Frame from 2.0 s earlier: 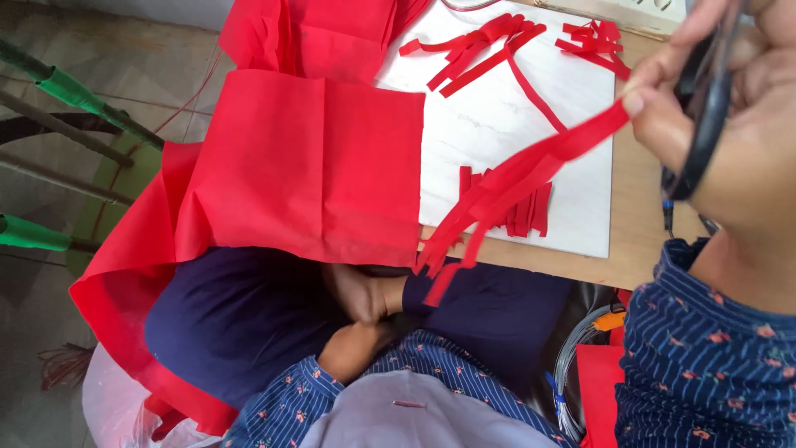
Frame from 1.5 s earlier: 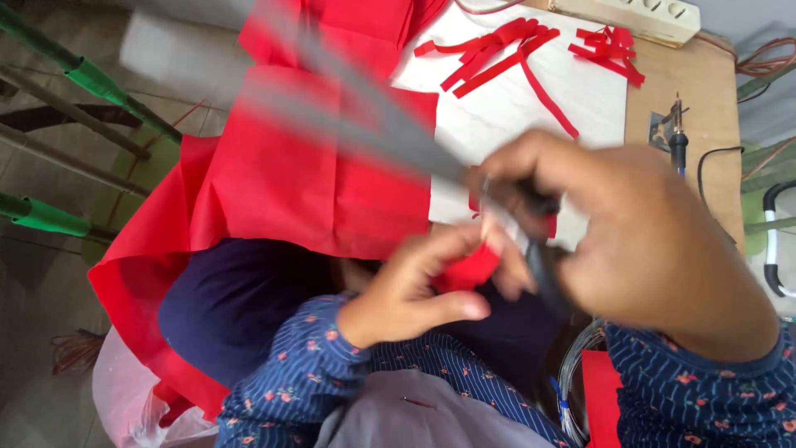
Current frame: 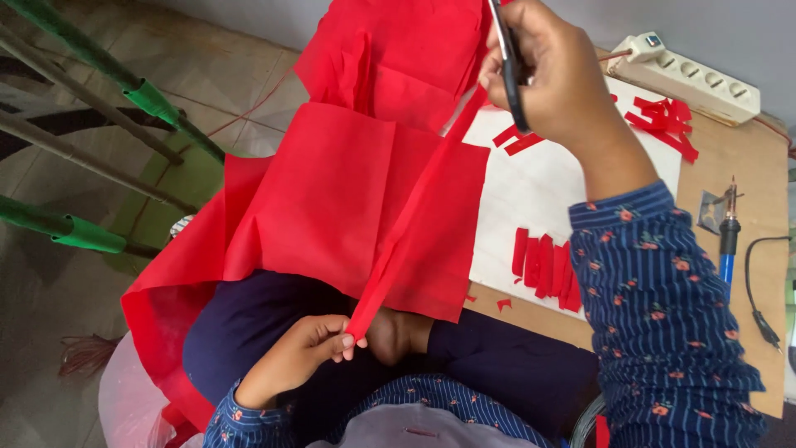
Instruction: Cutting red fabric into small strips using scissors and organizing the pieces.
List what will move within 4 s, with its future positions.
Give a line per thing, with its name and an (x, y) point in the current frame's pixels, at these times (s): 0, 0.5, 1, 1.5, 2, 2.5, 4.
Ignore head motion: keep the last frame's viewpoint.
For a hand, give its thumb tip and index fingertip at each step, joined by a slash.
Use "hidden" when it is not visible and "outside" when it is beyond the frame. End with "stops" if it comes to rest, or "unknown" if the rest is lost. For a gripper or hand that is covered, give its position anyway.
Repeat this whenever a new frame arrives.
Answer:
black-handled scissors: (504, 44) (424, 19) (427, 79) (474, 116) (506, 138) (523, 141) (411, 8)
bunch of long red fabric strips: (414, 209) (369, 179) (374, 185) (448, 221) (450, 244) (463, 243) (360, 159)
left hand: (356, 336)/(366, 348) (329, 297)/(348, 299) (345, 252)/(338, 217) (450, 233)/(452, 202) (470, 269)/(442, 252) (453, 255)/(453, 254) (325, 271)/(339, 251)
right hand: (481, 78)/(486, 48) (419, 46)/(416, 24) (433, 146)/(426, 110) (473, 178)/(476, 145) (491, 203)/(494, 167) (501, 208)/(502, 170) (402, 42)/(403, 9)

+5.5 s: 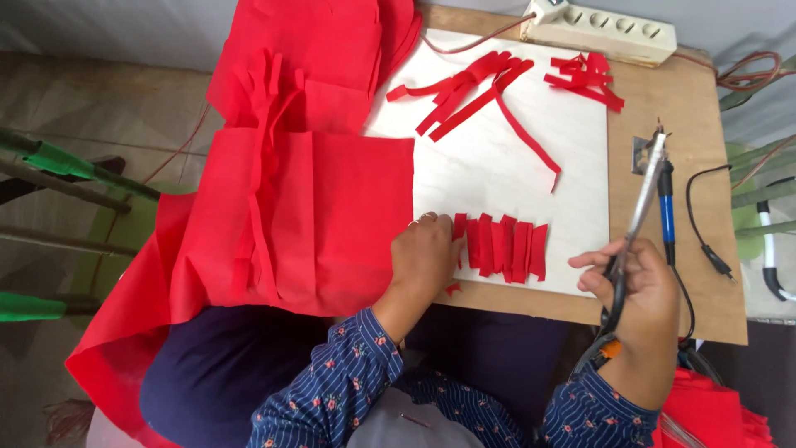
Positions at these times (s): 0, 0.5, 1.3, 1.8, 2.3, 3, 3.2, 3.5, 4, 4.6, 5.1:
black-handled scissors: (626, 249) (533, 244) (550, 262) (517, 257) (615, 324) (443, 310) (425, 334) (420, 336) (420, 334) (423, 338) (428, 340)
folded red fabric strip: (459, 228) (447, 265) (377, 273) (432, 286) (492, 349) (402, 323) (395, 310) (394, 295) (393, 299) (386, 316) (396, 313)
left hand: (462, 243)/(441, 240) (453, 264)/(462, 259) (379, 274)/(382, 272) (432, 307)/(411, 304) (370, 393)/(379, 400) (404, 308)/(411, 302) (399, 304)/(393, 300) (394, 301)/(382, 307) (394, 298)/(384, 310) (391, 304)/(386, 312) (401, 307)/(390, 319)
right hand: (581, 273)/(601, 255) (467, 277)/(496, 255) (479, 270)/(518, 265) (430, 277)/(475, 265) (523, 334)/(569, 318) (399, 350)/(424, 324) (403, 384)/(413, 357) (399, 391)/(414, 358) (401, 377)/(422, 360) (415, 392)/(433, 374) (415, 391)/(433, 374)

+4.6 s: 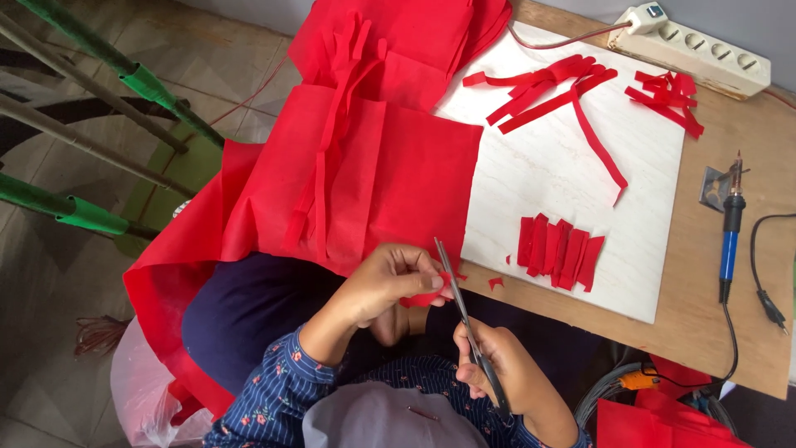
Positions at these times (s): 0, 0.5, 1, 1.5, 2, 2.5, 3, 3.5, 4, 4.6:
black-handled scissors: (465, 321) (471, 324) (470, 321) (475, 323) (473, 329) (475, 336) (466, 351) (523, 342) (532, 332) (507, 322)
folded red fabric strip: (433, 292) (444, 291) (448, 289) (434, 293) (435, 286) (431, 290) (399, 306) (295, 179) (346, 93) hidden
left hand: (442, 281)/(436, 288) (451, 286)/(440, 295) (455, 290)/(442, 296) (452, 292)/(448, 290) (448, 295)/(435, 282) (432, 297)/(423, 278) (389, 307)/(403, 300) (305, 104)/(312, 110) (361, 34)/(355, 34) (376, 102)/(326, 82)
right hand: (452, 370)/(467, 358) (453, 369)/(468, 359) (456, 368)/(469, 359) (468, 375)/(477, 364) (464, 383)/(478, 371) (472, 391)/(481, 379) (461, 400)/(477, 391) (528, 387)/(519, 380) (525, 378)/(521, 370) (485, 364)/(501, 360)

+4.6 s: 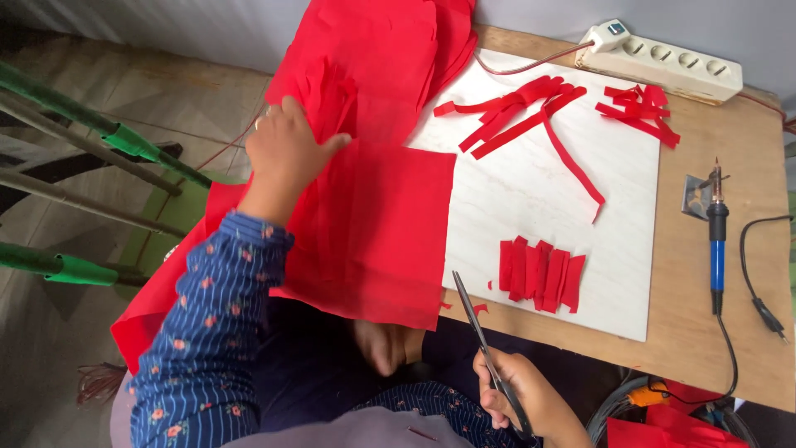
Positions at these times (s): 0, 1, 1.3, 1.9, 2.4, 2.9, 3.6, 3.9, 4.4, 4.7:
black-handled scissors: (485, 348) (622, 369) (602, 364) (634, 265) (620, 264) stops
folded red fabric strip: (505, 265) (505, 265) (509, 260) (491, 264) (467, 269) (482, 308) (465, 281) (459, 313) (461, 306) (494, 322)
left hand: (347, 137)/(297, 122) (484, 266)/(498, 253) (497, 251)/(503, 249) (469, 250)/(476, 248) (455, 265)/(453, 260) (467, 309)/(468, 296) (450, 285)/(463, 284) (460, 299)/(467, 295) (451, 289)/(438, 293) (392, 274)/(398, 274)
right hand: (469, 392)/(488, 386) (573, 383)/(583, 375) (566, 361)/(595, 335) (617, 288)/(641, 290) (608, 295)/(645, 274) (502, 308)/(504, 310) (464, 327)/(481, 328) (461, 330)/(463, 333) (480, 325)/(483, 328) (647, 353)/(649, 346)

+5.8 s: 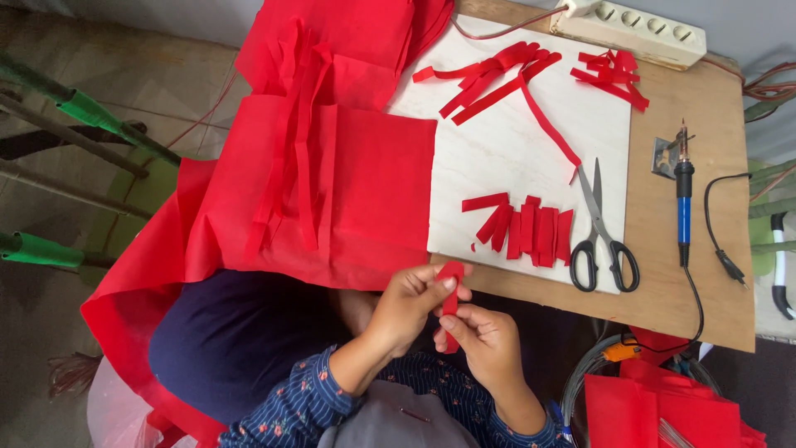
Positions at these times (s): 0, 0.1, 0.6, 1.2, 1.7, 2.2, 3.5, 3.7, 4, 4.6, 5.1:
folded red fabric strip: (449, 299) (444, 282) (429, 232) (427, 256) (425, 266) (426, 265) (435, 323) (433, 351) (405, 331) (436, 260) (440, 262)
folded red fabric strip: (485, 202) (485, 202) (485, 202) (485, 202) (466, 211) (451, 258) (528, 285) (567, 313) (557, 345) (449, 267) (445, 268)
left hand: (454, 280)/(471, 270) (446, 246)/(460, 255) (406, 117)/(415, 111) (440, 244)/(445, 249) (429, 274)/(437, 270) (432, 275)/(441, 269) (431, 327)/(443, 326) (433, 354)/(436, 354) (407, 334)/(409, 338) (445, 256)/(457, 250) (436, 259)/(457, 262)
right hand: (443, 317)/(436, 319) (444, 310)/(436, 303) (448, 315)/(442, 308) (487, 259)/(483, 244) (466, 214)/(466, 205) (448, 271)/(448, 258) (630, 267)/(623, 262) (712, 286)/(693, 273) (580, 322)/(588, 306) (450, 275)/(449, 277) (445, 266)/(443, 271)

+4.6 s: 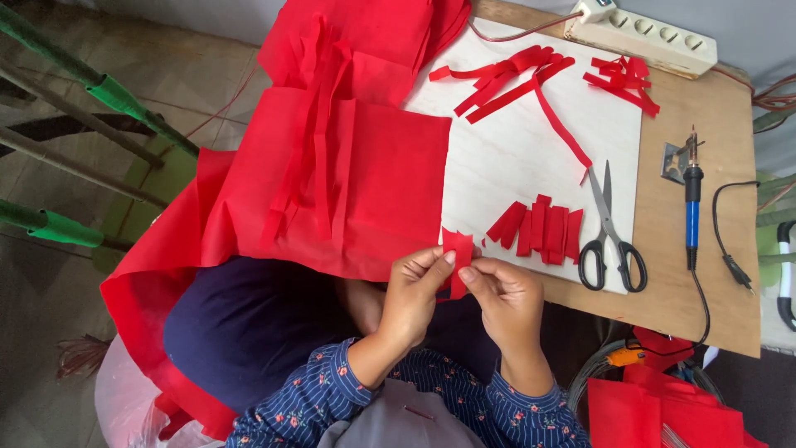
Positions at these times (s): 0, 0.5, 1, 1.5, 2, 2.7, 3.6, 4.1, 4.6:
folded red fabric strip: (449, 255) (453, 256) (447, 262) (399, 271) (404, 279) (438, 271) (411, 250) (387, 248) (451, 336)
folded red fabric strip: (463, 261) (458, 263) (451, 267) (404, 276) (405, 283) (440, 274) (415, 248) (391, 248) (456, 338)
folded red fabric strip: (506, 223) (506, 223) (506, 223) (506, 223) (506, 223) (513, 269) (457, 304) (471, 264) (546, 340)
left hand: (458, 251)/(470, 245) (450, 253)/(470, 257) (452, 249)/(475, 249) (356, 206)/(377, 218) (411, 258)/(426, 274) (443, 264)/(455, 279) (445, 254)/(435, 260) (422, 257)/(405, 264) (473, 364)/(436, 347)
right hand: (463, 270)/(462, 272) (458, 261)/(456, 265) (451, 268)/(451, 257) (441, 334)/(433, 351) (517, 260)/(506, 252) (518, 287)/(514, 287) (454, 317)/(455, 305) (501, 286)/(485, 287) (653, 363)/(650, 333)

